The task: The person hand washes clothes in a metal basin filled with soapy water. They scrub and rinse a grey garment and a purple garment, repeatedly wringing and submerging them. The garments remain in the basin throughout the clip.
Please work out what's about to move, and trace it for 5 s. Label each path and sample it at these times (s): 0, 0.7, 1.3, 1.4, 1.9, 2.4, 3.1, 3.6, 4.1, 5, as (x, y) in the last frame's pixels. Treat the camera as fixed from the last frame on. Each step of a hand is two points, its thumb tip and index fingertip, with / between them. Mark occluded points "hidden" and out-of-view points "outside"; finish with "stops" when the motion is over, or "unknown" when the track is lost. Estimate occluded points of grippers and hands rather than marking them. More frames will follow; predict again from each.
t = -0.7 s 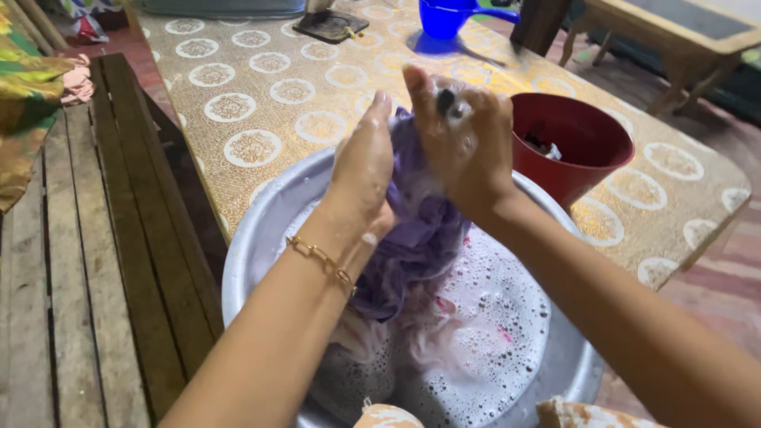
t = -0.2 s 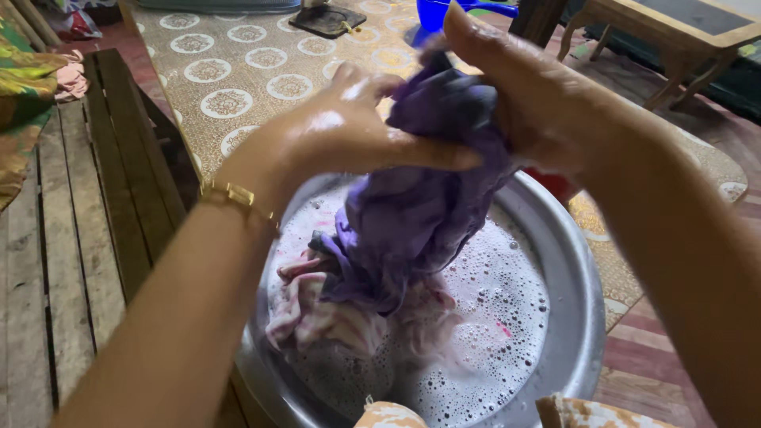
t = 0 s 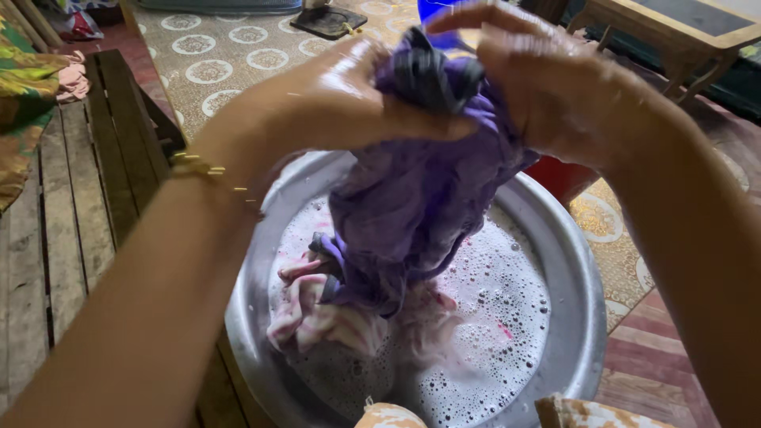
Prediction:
purple garment: (416, 184) (421, 204) (399, 260) (413, 248) (430, 201) (406, 169) (404, 261) (430, 201) (383, 183) (389, 262)
left hand: (453, 143)/(448, 93) (406, 112)/(437, 141) (387, 98)/(417, 131) (390, 96)/(424, 129) (443, 169)/(423, 152) (334, 62)/(352, 71) (373, 100)/(413, 114) (460, 175)/(410, 103) (283, 15)/(303, 28) (360, 75)/(381, 117)
right hand: (503, 70)/(445, 50) (450, 69)/(427, 88) (382, 90)/(410, 117) (396, 91)/(411, 116) (481, 57)/(459, 65) (503, 92)/(484, 90) (400, 119)/(389, 107) (471, 48)/(432, 79) (430, 173)/(413, 158) (376, 136)/(388, 140)

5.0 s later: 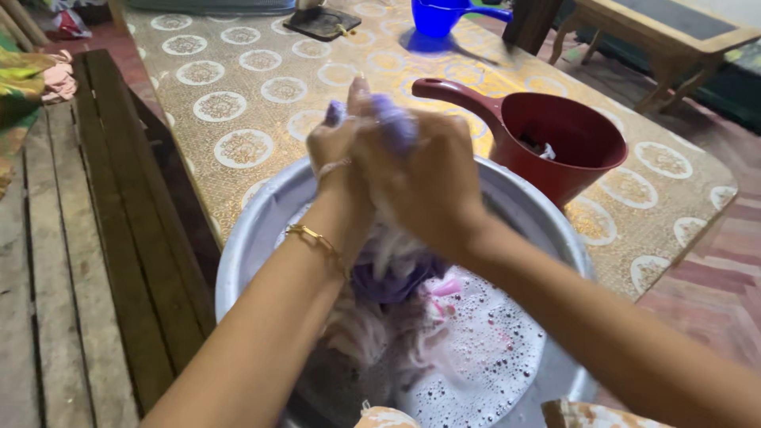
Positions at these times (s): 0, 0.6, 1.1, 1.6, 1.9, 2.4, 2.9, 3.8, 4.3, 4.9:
purple garment: (392, 262) (421, 200) (418, 206) (396, 191) (393, 258) (393, 276) (405, 227) (417, 197) (415, 241) (421, 222)
left hand: (368, 74)/(387, 117) (398, 66)/(386, 121) (416, 187)/(401, 143) (316, 94)/(364, 106) (365, 134)/(364, 131) (347, 105)/(377, 127) (437, 197)/(382, 160) (350, 140)/(341, 128) (371, 149)/(385, 152) (385, 101)/(386, 121)
right hand: (383, 135)/(394, 140) (430, 94)/(426, 115) (450, 184)/(410, 107) (448, 146)/(433, 119) (342, 133)/(358, 115) (410, 118)/(379, 112) (445, 47)/(410, 102) (471, 139)/(445, 97) (402, 167)/(405, 142) (451, 166)/(449, 145)

